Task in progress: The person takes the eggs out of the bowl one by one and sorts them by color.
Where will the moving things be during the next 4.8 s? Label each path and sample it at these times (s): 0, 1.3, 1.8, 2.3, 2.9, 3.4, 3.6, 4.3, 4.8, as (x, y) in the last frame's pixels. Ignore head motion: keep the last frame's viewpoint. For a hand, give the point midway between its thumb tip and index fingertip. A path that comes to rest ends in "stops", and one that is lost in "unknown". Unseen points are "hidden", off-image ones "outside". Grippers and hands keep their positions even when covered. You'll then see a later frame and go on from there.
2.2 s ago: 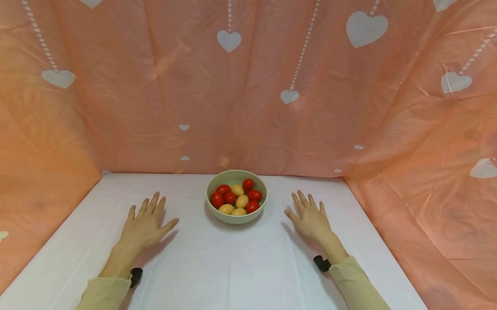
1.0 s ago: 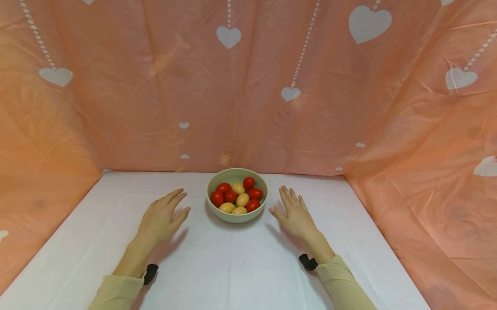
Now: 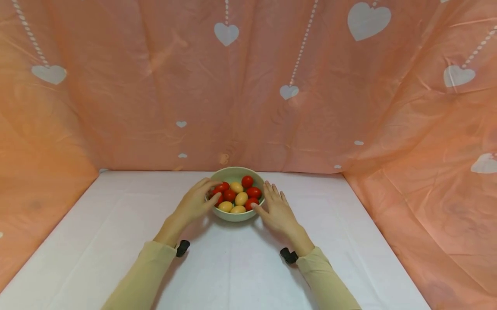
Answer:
yellow egg: (225, 207) (228, 207) (228, 207) (228, 205) (227, 201) (226, 195) (224, 195) (213, 209) (208, 227)
left hand: (218, 190) (226, 208) (225, 209) (225, 205) (226, 200) (225, 193) (224, 193) (212, 211) (207, 227)

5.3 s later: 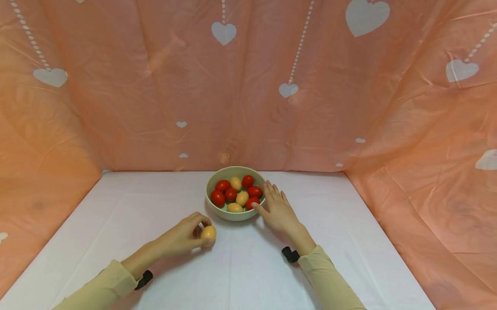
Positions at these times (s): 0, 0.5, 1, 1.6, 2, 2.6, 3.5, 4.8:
left hand: (208, 235) (208, 236) (209, 236) (209, 235) (207, 232) (206, 209) (235, 189) (243, 198)

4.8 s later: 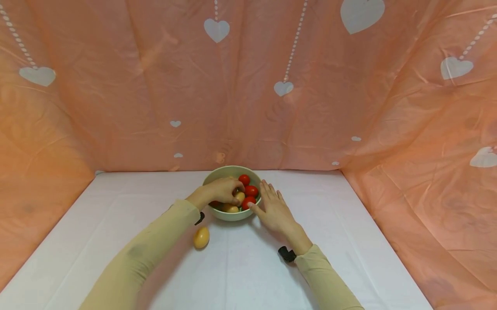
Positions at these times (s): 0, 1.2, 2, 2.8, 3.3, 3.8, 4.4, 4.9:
yellow egg: (239, 198) (239, 195) (234, 190) (222, 201) (219, 216) (218, 230) (218, 236) (217, 236)
left hand: (239, 198) (238, 196) (234, 190) (221, 201) (217, 217) (217, 232) (217, 237) (217, 239)

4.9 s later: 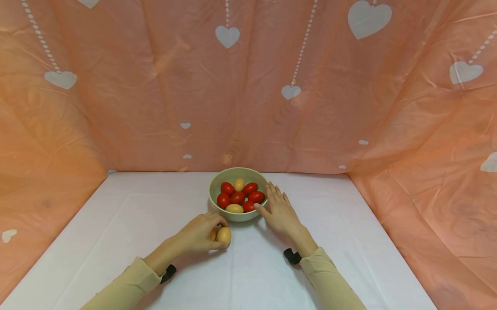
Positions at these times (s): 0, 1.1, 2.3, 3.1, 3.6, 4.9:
left hand: (223, 238) (224, 234) (235, 195) (237, 185) stops

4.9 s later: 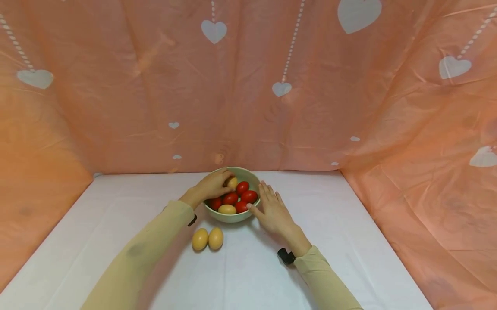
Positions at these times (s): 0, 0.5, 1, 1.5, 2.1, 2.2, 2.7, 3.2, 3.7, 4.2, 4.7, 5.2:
yellow egg: (232, 183) (233, 184) (231, 187) (230, 195) (230, 209) (230, 213) (231, 224) (232, 239) stops
left hand: (232, 184) (232, 183) (231, 187) (230, 197) (229, 211) (230, 215) (231, 226) (232, 241) stops

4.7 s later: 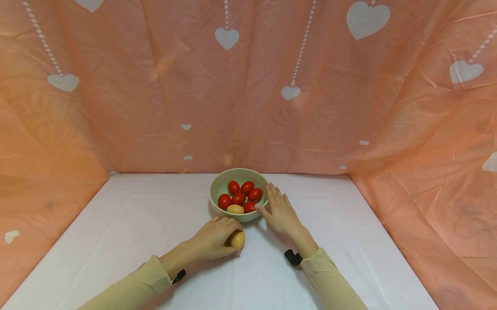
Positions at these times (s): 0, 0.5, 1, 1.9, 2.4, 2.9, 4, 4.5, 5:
yellow egg: (235, 209) (235, 209) (235, 209) (235, 209) (238, 209) (238, 208) (239, 199) (242, 199) (245, 208)
left hand: (238, 243) (237, 241) (234, 227) (239, 204) (237, 208) (238, 209) (241, 195) (244, 199) (246, 208)

